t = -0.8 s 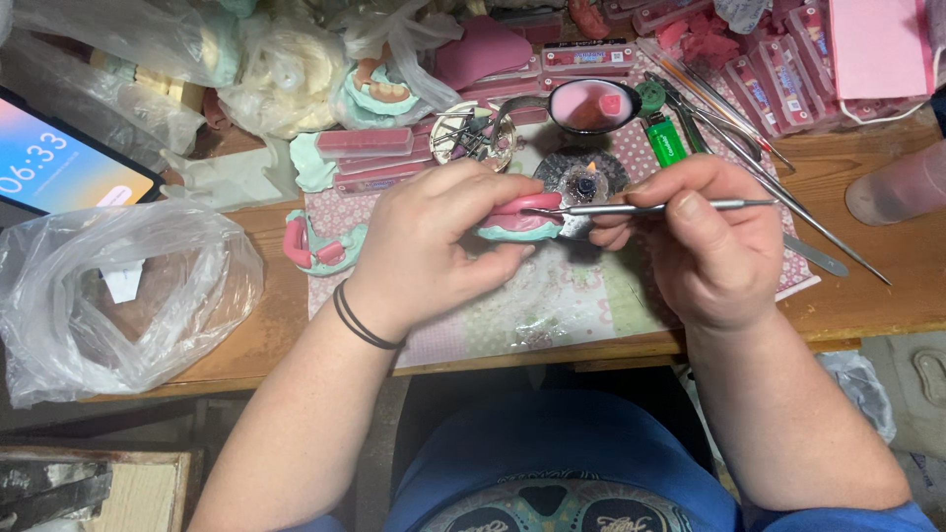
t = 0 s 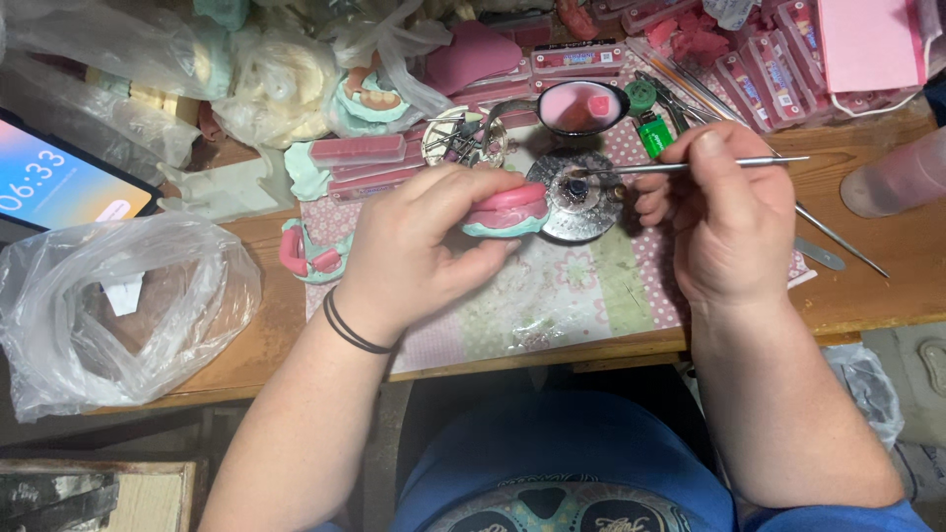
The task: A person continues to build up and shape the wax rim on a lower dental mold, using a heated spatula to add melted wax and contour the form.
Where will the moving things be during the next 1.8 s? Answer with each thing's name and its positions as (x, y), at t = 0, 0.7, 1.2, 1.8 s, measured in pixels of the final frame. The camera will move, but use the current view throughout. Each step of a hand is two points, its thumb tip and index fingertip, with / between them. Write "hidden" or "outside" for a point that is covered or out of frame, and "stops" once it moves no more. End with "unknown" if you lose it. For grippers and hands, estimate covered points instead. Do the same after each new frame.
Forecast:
metal wax spatula: (687, 166) (681, 167) (649, 213) (672, 197)
right hand: (704, 131)/(675, 156) (696, 135)/(668, 158) (670, 213)/(634, 201) (696, 183)/(660, 187)

